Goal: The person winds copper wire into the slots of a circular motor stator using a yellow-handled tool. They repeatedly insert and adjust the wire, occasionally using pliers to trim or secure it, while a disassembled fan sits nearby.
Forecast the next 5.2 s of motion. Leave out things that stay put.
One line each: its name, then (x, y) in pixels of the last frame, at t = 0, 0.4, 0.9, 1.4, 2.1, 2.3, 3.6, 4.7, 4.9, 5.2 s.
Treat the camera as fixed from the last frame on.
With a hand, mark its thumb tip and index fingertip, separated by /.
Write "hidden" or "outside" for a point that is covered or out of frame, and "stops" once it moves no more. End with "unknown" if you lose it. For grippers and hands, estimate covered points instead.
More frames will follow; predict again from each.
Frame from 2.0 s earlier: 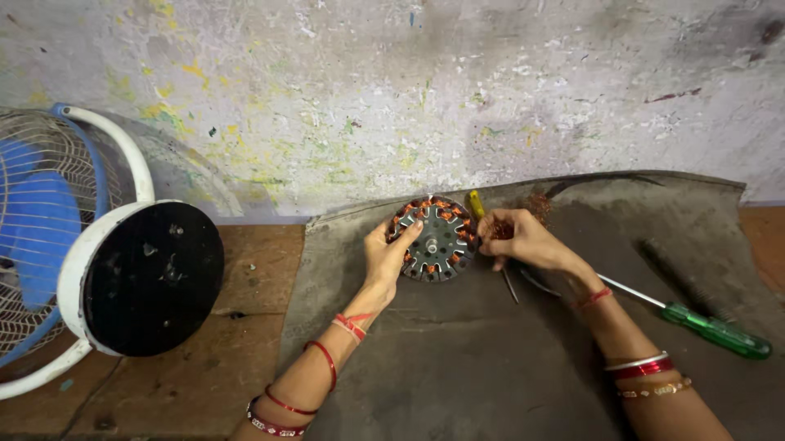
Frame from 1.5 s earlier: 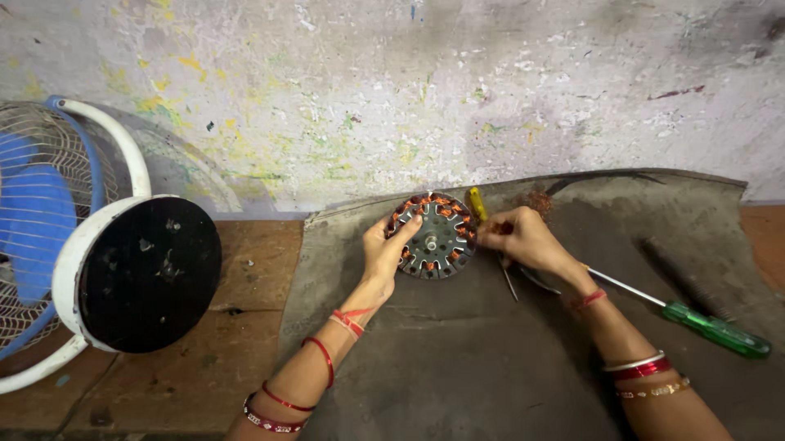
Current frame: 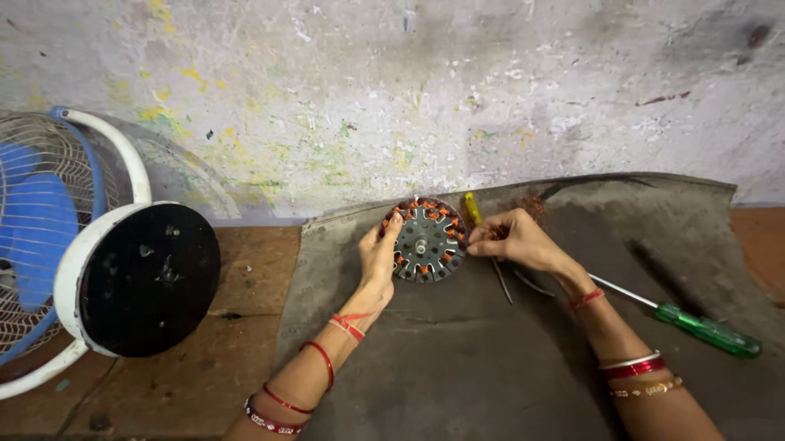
tangled bundle of copper wire: (495, 232) (506, 219) (506, 216) (498, 223) (493, 233) (493, 234) (494, 227) (529, 207) (535, 204) (533, 196)
left hand: (397, 217)/(404, 220) (395, 217)/(402, 218) (396, 216)/(404, 222) (401, 216)/(406, 222) (388, 213)/(398, 219) (386, 213)/(397, 220) (380, 212)/(399, 220) (384, 212)/(393, 221) (379, 211)/(389, 219) (401, 213)/(377, 189)
right hand: (474, 250)/(472, 245) (485, 225)/(485, 224) (488, 215)/(487, 219) (477, 224)/(477, 229) (475, 254)/(474, 240) (477, 247)/(476, 238) (470, 242)/(474, 238) (506, 205)/(499, 202) (551, 174)/(521, 180) (570, 164)/(517, 166)

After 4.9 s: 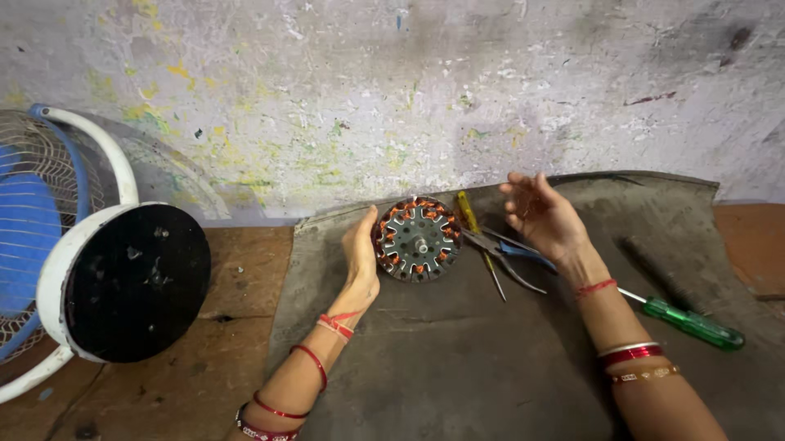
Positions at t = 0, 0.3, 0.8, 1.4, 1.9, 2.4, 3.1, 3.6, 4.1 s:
tangled bundle of copper wire: (525, 203) (523, 196) (511, 204) (516, 213) (518, 220) (518, 220) (518, 220) (564, 221) hidden
left hand: (371, 211)/(381, 219) (394, 212)/(371, 189) (487, 212)/(478, 157) (437, 160)/(442, 142) (397, 128)/(397, 120) (427, 150)/(427, 131) (462, 167)/(462, 156) (485, 192)/(480, 179) (444, 218)/(442, 195)
right hand: (541, 174)/(511, 180) (560, 164)/(508, 167) (537, 180)/(498, 168) (526, 196)/(517, 199) (599, 175)/(593, 198) (550, 207)/(571, 203) (558, 186)/(580, 168) (478, 207)/(494, 174) (536, 175)/(545, 173)

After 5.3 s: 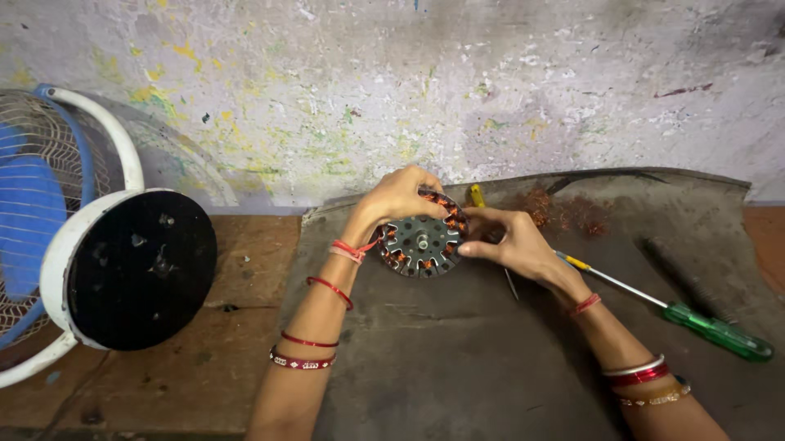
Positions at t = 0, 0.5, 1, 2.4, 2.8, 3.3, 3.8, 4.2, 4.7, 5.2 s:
left hand: (440, 217)/(438, 203) (429, 213)/(452, 193) (440, 217)/(450, 204) (459, 230)/(461, 225) (464, 228)/(461, 222) (449, 227)/(453, 204) (442, 227)/(454, 205) (445, 228)/(456, 206) (446, 228)/(456, 211) (465, 201)/(462, 209)
right hand: (468, 247)/(467, 218) (474, 234)/(470, 229) (486, 215)/(483, 216) (532, 182)/(536, 177) (519, 195)/(511, 177) (470, 232)/(467, 212) (474, 223)/(476, 216) (481, 210)/(480, 207) (487, 206)/(485, 203) (492, 202)/(488, 198)

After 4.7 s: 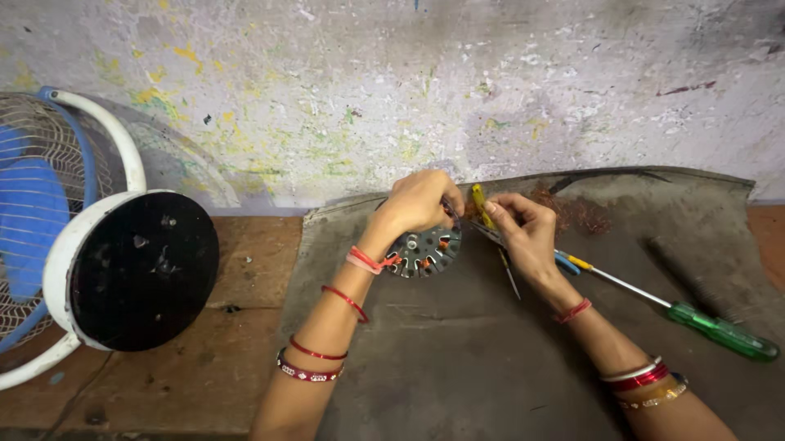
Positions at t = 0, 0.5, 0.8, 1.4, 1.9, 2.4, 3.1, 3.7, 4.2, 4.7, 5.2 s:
round motor stator with copper coils: (417, 235) (417, 236) (397, 231) stops
tangled bundle of copper wire: (592, 220) (594, 224) (609, 232) (617, 239) stops
left hand: (448, 228)/(458, 212) (467, 201)/(464, 209) (430, 182)/(430, 188) (473, 207)/(476, 190) (416, 142)/(425, 145) (467, 165)/(485, 145) (383, 118)/(389, 121) (488, 188)/(520, 137) (447, 160)/(450, 160) (332, 141)/(335, 138) (490, 208)/(495, 193)
right hand: (489, 206)/(487, 204) (494, 202)/(490, 199) (504, 199)/(500, 197) (487, 210)/(483, 211) (499, 198)/(492, 206) (505, 199)/(499, 200) (507, 197)/(502, 199) (508, 200)/(505, 196) (505, 199)/(499, 198) (514, 195)/(508, 197) (497, 204)/(494, 198)

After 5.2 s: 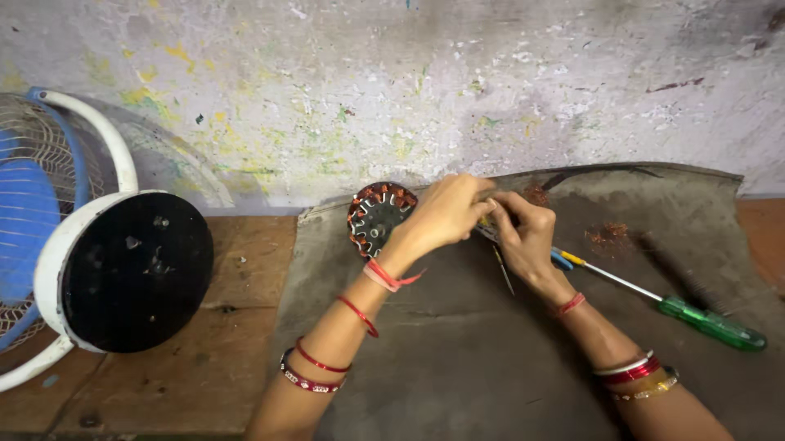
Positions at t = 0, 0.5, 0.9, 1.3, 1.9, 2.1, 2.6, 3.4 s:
left hand: (484, 205)/(489, 189) (378, 119)/(378, 119) (356, 120)/(349, 117) (365, 133)/(359, 133) (508, 210)/(513, 194) (473, 184)/(477, 168) (418, 178)/(414, 182) (424, 204)/(423, 168)
right hand: (492, 201)/(488, 195) (503, 194)/(499, 192) (548, 175)/(540, 178) (599, 159)/(590, 163) (456, 246)/(443, 231) (470, 226)/(470, 194) (483, 207)/(483, 199) (454, 204)/(452, 203)

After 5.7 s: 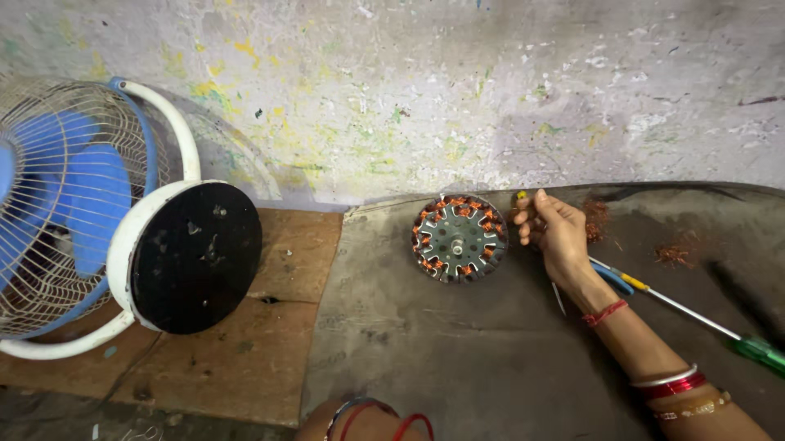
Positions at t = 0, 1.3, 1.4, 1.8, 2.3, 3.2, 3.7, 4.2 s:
tangled bundle of copper wire: (673, 254) (673, 254) (673, 254) (686, 252) (686, 254) (558, 147) (522, 222) hidden
left hand: outside (547, 188)/(558, 175) (562, 193)/(577, 177) (538, 189)/(567, 163) (548, 178)/(567, 154) (520, 162)/(525, 135) (500, 144)/(503, 138) (526, 187)/(529, 180)
right hand: (542, 192)/(521, 206) (513, 223)/(502, 208) (515, 220)/(508, 204) (602, 171)/(595, 175) (673, 217)/(684, 161) (593, 138)/(593, 131) (544, 195)/(535, 148) (497, 253)/(562, 173)

